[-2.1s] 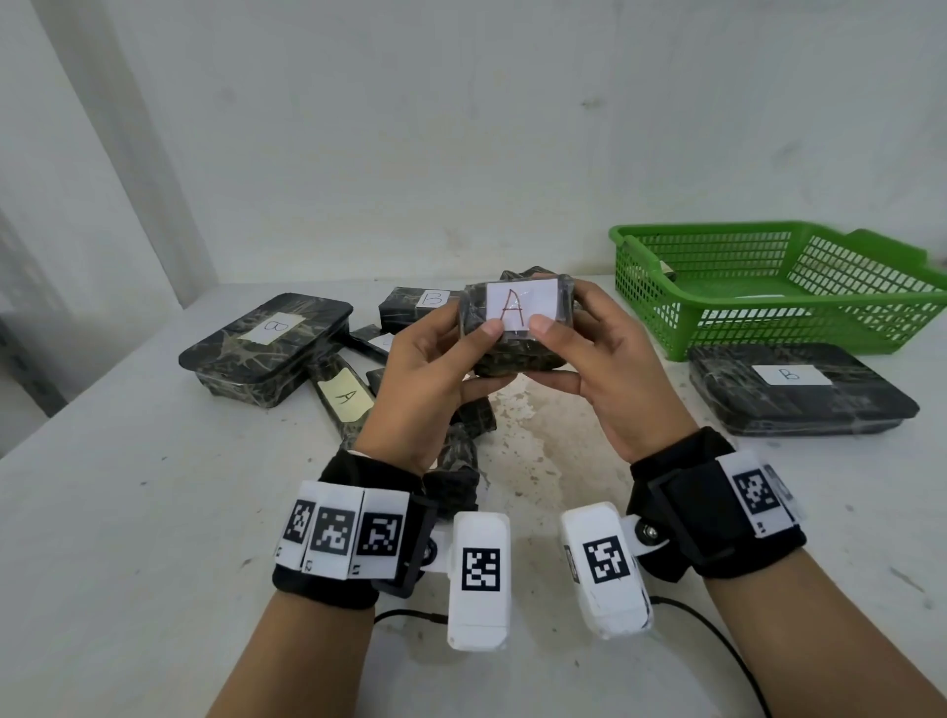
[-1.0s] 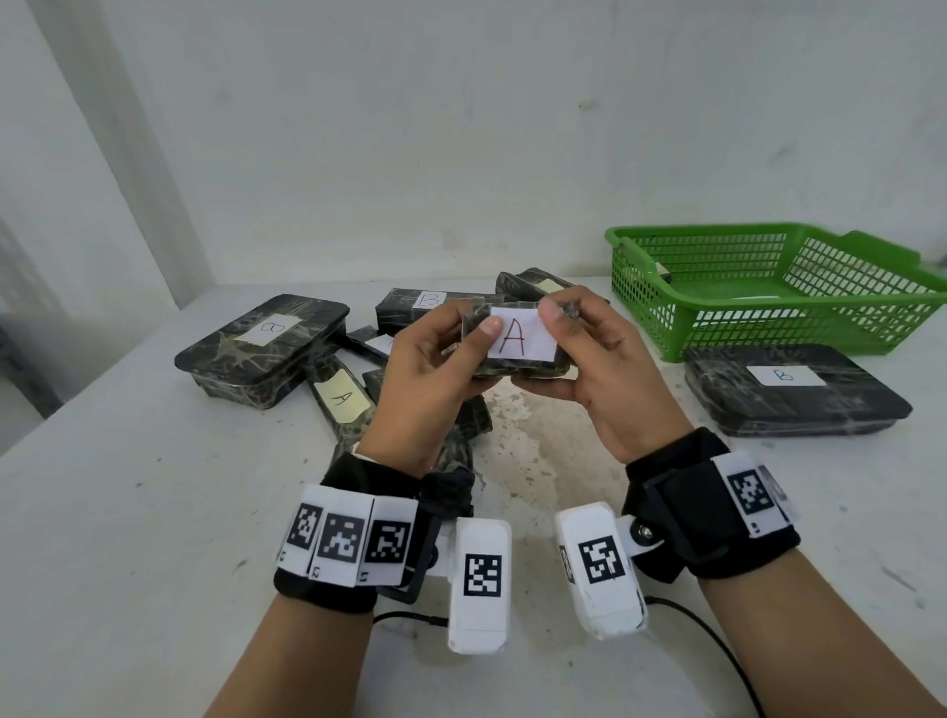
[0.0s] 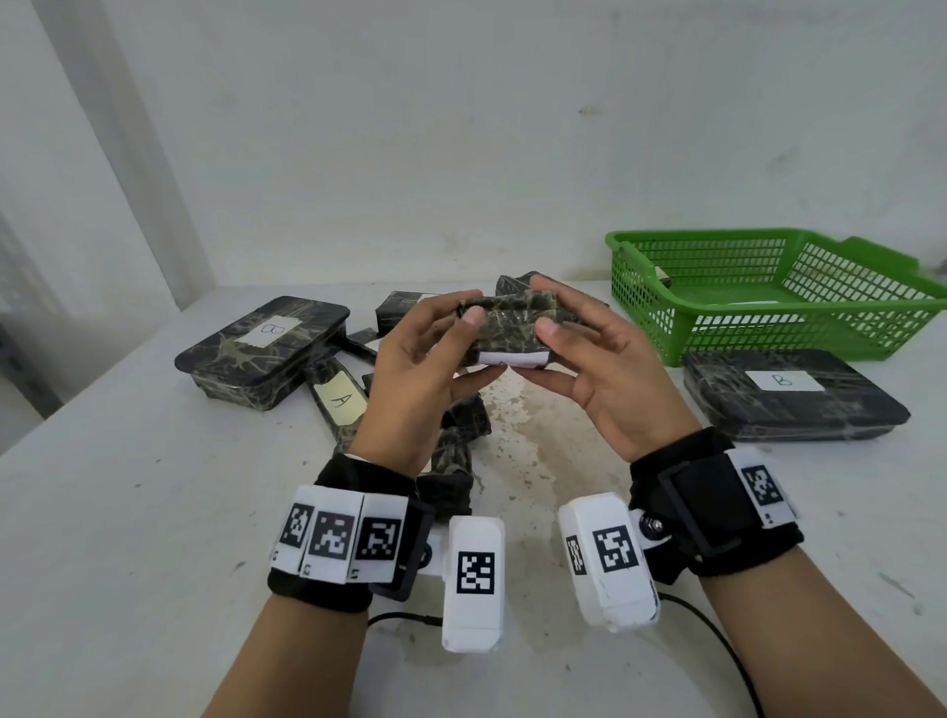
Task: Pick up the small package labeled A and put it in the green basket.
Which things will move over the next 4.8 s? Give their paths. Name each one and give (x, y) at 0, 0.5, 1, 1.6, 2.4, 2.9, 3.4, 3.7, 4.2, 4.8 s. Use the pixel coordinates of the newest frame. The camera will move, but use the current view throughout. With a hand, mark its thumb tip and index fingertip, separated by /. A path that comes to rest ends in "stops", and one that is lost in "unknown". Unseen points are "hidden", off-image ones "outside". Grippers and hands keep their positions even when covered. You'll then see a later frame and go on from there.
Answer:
small dark package with white A label: (509, 330) (506, 343) (515, 360) (519, 366) (513, 329) (518, 327) (517, 341) (517, 338) (509, 327) (507, 345)
left hand: (476, 312)/(483, 303) (469, 315)/(470, 330) (488, 314)/(492, 336) (497, 328)/(490, 351) (488, 333)/(487, 303) (500, 339)/(494, 297) (495, 345)/(495, 313) (504, 327)/(471, 287) (479, 325)/(470, 305) (469, 307)/(490, 319)
right hand: (542, 328)/(528, 280) (533, 322)/(516, 307) (535, 318)/(539, 331) (530, 327)/(541, 339) (542, 325)/(531, 294) (531, 335)/(534, 291) (532, 338)/(533, 307) (540, 328)/(541, 305) (555, 300)/(546, 269) (533, 329)/(524, 310)

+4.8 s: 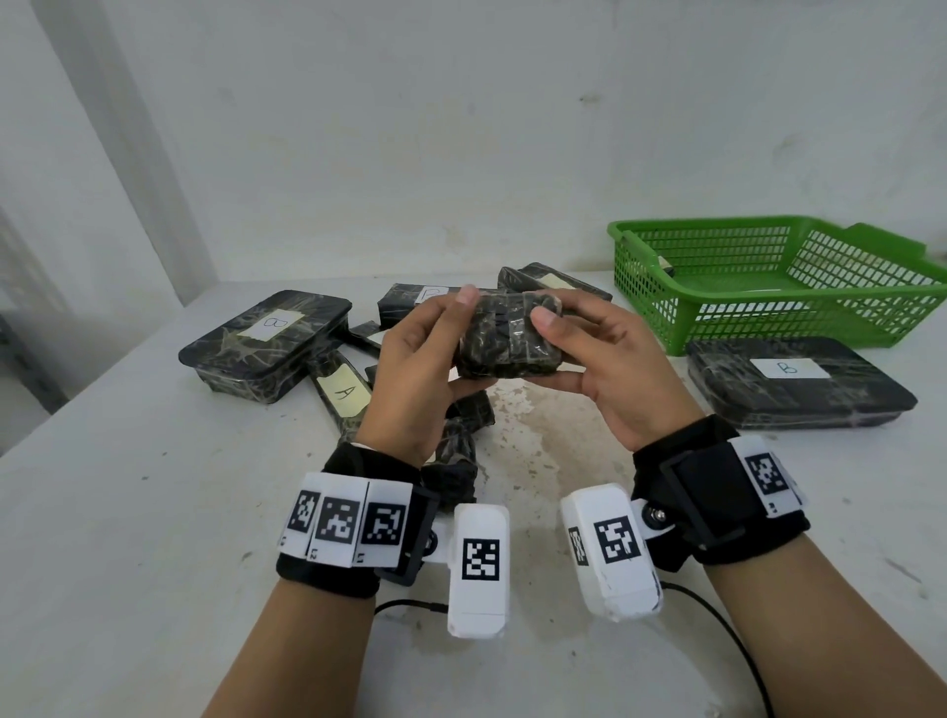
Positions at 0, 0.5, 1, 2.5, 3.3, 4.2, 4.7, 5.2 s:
small dark package with white A label: (509, 335) (512, 344) (520, 355) (512, 329) (514, 333) (513, 346) (501, 334) (499, 331)
left hand: (470, 297)/(492, 308) (477, 308)/(491, 336) (488, 312)/(489, 353) (484, 311)/(499, 312) (484, 311)/(501, 315) (485, 332)/(495, 314) (472, 313)/(469, 282) (470, 314)/(476, 290)
right hand: (535, 318)/(525, 299) (535, 307)/(532, 318) (530, 306)/(547, 331) (530, 323)/(533, 298) (543, 305)/(540, 300) (545, 305)/(512, 313) (539, 321)/(517, 293) (537, 316)/(519, 295)

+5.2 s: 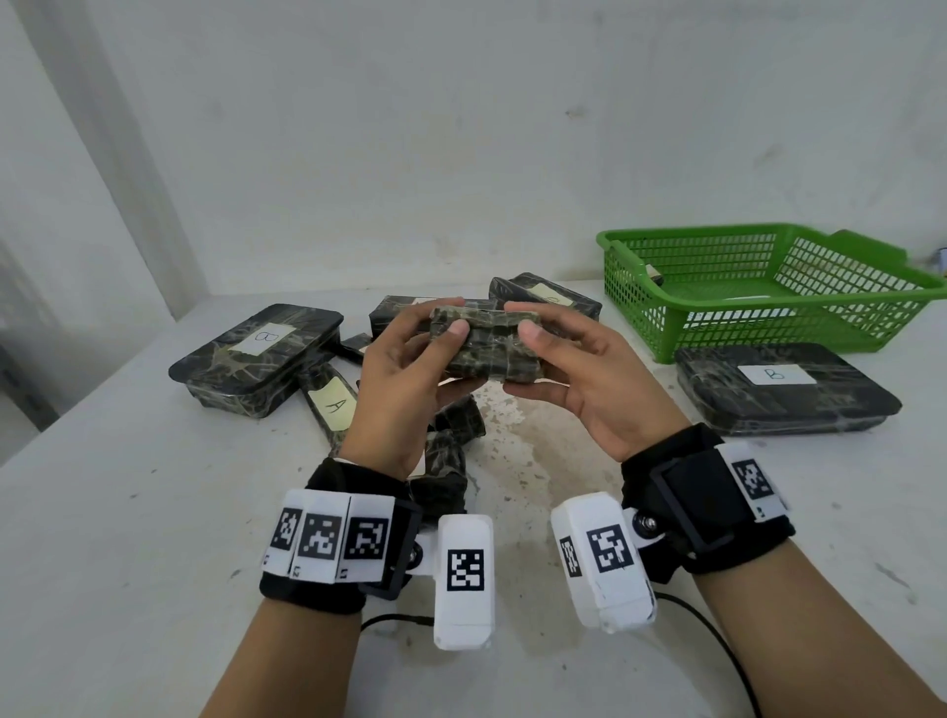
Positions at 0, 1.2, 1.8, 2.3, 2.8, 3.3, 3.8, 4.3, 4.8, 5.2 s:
small dark package with white A label: (487, 343) (506, 356) (510, 349) (496, 339) (497, 348) (508, 353) (510, 360) (494, 343) (517, 336) (524, 347)
left hand: (458, 327)/(463, 302) (479, 336)/(496, 322) (497, 347)/(496, 306) (465, 325)/(478, 305) (465, 328)/(474, 321) (481, 336)/(490, 329) (499, 342)/(488, 305) (460, 329)/(458, 300) (518, 355)/(497, 313) (520, 360)/(502, 318)
right hand: (524, 328)/(506, 307) (524, 321)/(518, 331) (519, 334)/(517, 315) (520, 330)/(511, 305) (522, 325)/(508, 312) (532, 315)/(528, 330) (521, 335)/(531, 332) (543, 315)/(530, 287) (541, 294)/(512, 281) (541, 315)/(520, 316)

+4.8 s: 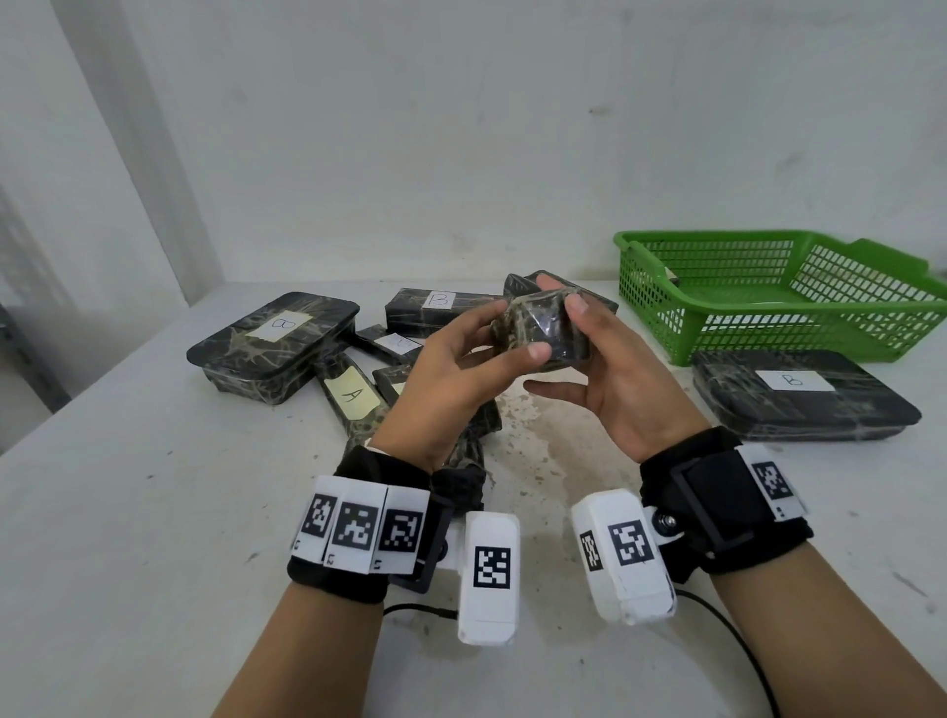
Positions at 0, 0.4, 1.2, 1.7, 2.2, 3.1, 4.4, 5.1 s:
left hand: (545, 349)/(521, 308) (547, 354)/(525, 313) (529, 320)/(537, 322) (510, 317)/(534, 330) (500, 307)/(532, 327) (517, 329)/(535, 323) (520, 356)/(502, 319) (528, 329)/(515, 300)
right hand: (569, 289)/(537, 276) (569, 310)/(545, 311) (560, 314)/(542, 316) (547, 314)/(529, 314) (533, 334)/(526, 300) (543, 326)/(539, 312) (551, 326)/(548, 294) (560, 304)/(526, 312)

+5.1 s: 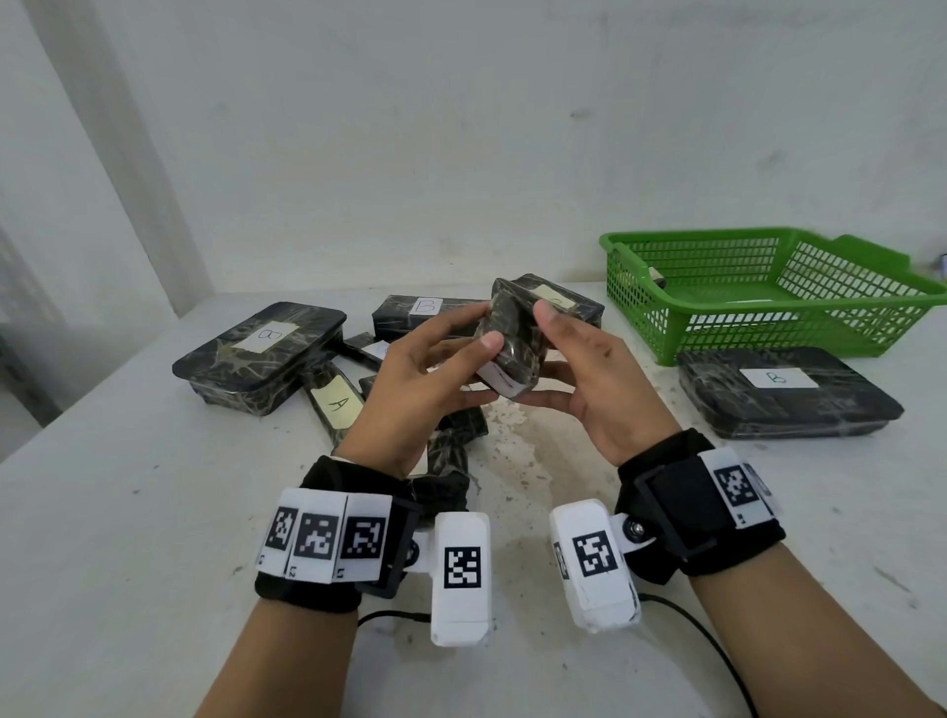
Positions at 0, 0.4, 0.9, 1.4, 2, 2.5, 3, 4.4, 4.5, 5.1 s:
small dark package with white A label: (511, 343) (522, 350) (523, 356) (520, 351) (510, 341) (515, 350) (567, 315) (693, 263) (695, 266) (683, 273)
left hand: (505, 336)/(494, 307) (511, 350)/(510, 314) (509, 358)/(513, 323) (494, 344)/(504, 325) (490, 330)/(494, 314) (467, 315)/(477, 314) (524, 313)/(519, 302) (663, 286)/(634, 247) stops
right hand: (536, 310)/(505, 319) (540, 305)/(513, 328) (524, 322)/(535, 349) (519, 332)/(520, 338) (524, 328)/(506, 313) (524, 347)/(515, 321) (611, 317)/(592, 303) (700, 241)/(721, 260) (703, 248)/(724, 265) (690, 260)/(712, 268)

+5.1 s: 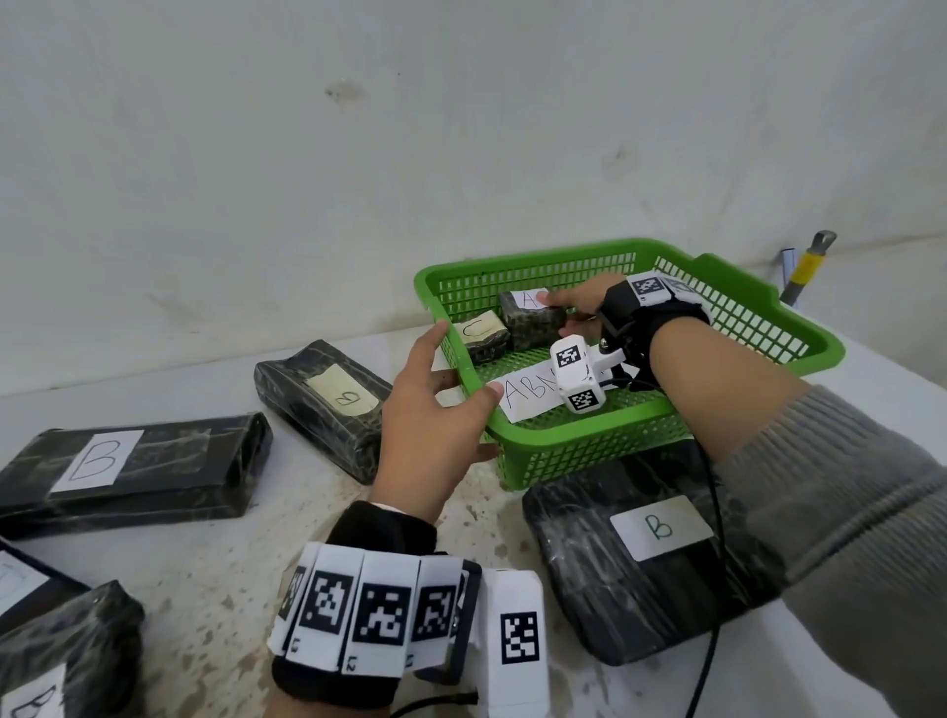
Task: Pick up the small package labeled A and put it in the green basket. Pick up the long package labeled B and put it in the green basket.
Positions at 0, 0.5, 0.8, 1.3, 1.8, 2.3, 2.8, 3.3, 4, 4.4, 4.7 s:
long dark package with yellow B label: (330, 407) (330, 407) (330, 407) (320, 416) (311, 419) (19, 637) outside (266, 589) (368, 615) (362, 630) (369, 650)
left hand: (495, 383)/(453, 315) (493, 382)/(451, 317) (496, 368)/(435, 323) (126, 543)/(113, 521) (14, 564)/(17, 525) outside/(68, 624) outside (21, 651)/(59, 535) (204, 601)/(222, 604) (212, 608)/(217, 532) (255, 628)/(207, 605)
right hand: (538, 297)/(566, 304) (620, 214)/(613, 222) (540, 248)/(549, 254) (311, 420)/(384, 386) (293, 476)/(369, 441) outside/(182, 667) (243, 573)/(237, 502) (406, 517)/(435, 459) (490, 507)/(479, 534) (448, 567)/(456, 554) (440, 591)/(478, 561)

